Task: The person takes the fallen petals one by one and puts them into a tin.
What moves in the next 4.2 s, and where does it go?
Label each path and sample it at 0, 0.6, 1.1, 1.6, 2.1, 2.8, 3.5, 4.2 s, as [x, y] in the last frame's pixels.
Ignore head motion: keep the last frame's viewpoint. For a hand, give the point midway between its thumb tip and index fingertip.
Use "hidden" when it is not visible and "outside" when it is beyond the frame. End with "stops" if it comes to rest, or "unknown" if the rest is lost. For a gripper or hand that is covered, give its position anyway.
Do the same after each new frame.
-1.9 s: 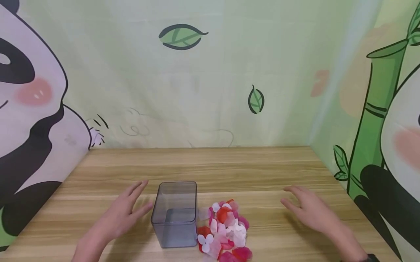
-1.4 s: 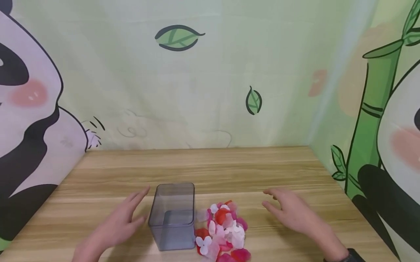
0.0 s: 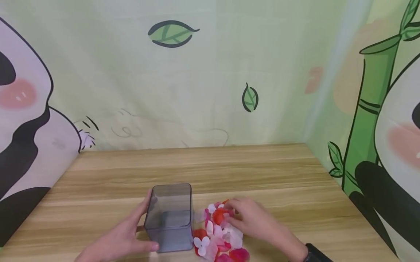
translucent pale pink petal: [226, 221] [226, 218] [230, 216] [234, 207] [233, 206] [215, 203] [190, 205] [181, 217]
right hand: [221, 208] [221, 211] [224, 206] [229, 200] [229, 199] [215, 195] [195, 198] [188, 204]

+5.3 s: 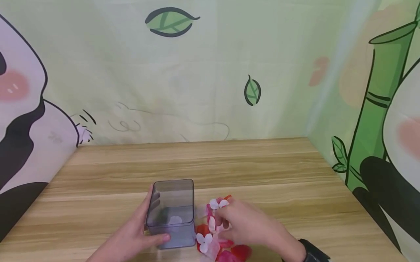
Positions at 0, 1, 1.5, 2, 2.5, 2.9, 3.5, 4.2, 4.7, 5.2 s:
translucent pale pink petal: hidden [224, 224] [222, 215] [212, 203] [200, 197] [195, 194] [183, 208] [179, 213] stops
left hand: [165, 201] [169, 198] [169, 196] stops
right hand: [217, 224] [222, 224] [221, 206] [214, 194] [205, 188] [200, 186] [191, 193] [211, 197] [209, 213] [210, 212]

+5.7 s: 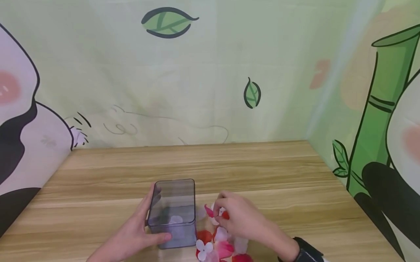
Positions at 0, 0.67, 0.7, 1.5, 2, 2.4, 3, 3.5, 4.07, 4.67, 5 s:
thin white petal: [215, 218] [214, 209] [214, 209] [212, 199] [194, 200] [187, 213] [178, 234] stops
pink and cream petal: [224, 250] [224, 250] [224, 250] [224, 250] [224, 250] [224, 250] [224, 250] [224, 250] [224, 249] [218, 230] [215, 222]
right hand: [213, 212] [215, 202] [215, 201] [213, 195] [198, 198] [192, 204] [203, 204] [219, 226] [222, 230] [220, 217] [217, 212]

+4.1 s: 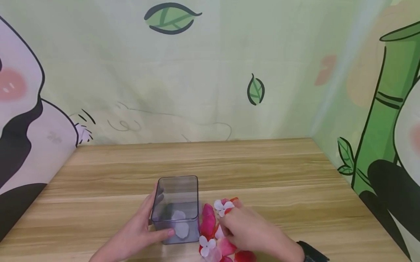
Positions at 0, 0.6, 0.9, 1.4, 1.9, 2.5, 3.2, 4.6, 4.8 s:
pink and cream petal: [226, 246] [221, 227] [218, 219] [210, 198] [198, 198] [193, 211] [192, 211] [191, 229] [191, 229]
right hand: [225, 227] [222, 214] [220, 208] [215, 193] [206, 194] [198, 197] [199, 213] [210, 218] [209, 222]

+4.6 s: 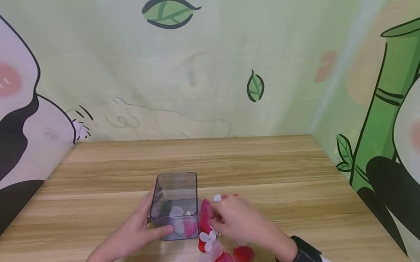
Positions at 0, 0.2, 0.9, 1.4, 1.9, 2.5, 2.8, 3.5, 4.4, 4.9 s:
pale lilac petal: hidden hidden [216, 225] [213, 210] [212, 198] [204, 194] [199, 194] [188, 224] stops
right hand: [209, 215] [208, 219] [210, 213] [213, 200] [212, 188] [206, 184] [202, 186] [201, 188] [222, 216] [233, 243]

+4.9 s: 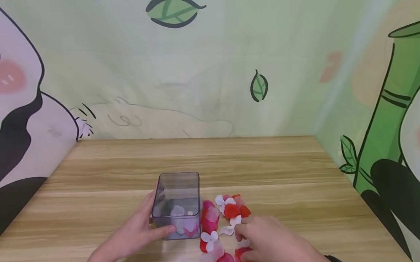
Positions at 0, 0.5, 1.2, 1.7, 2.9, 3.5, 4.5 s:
red petal: [243, 253] [244, 254] [240, 243] [238, 236] [223, 210] [203, 202] [191, 229]
right hand: [235, 243] [234, 251] [237, 237] [235, 226] [224, 205] [206, 199] [203, 198]

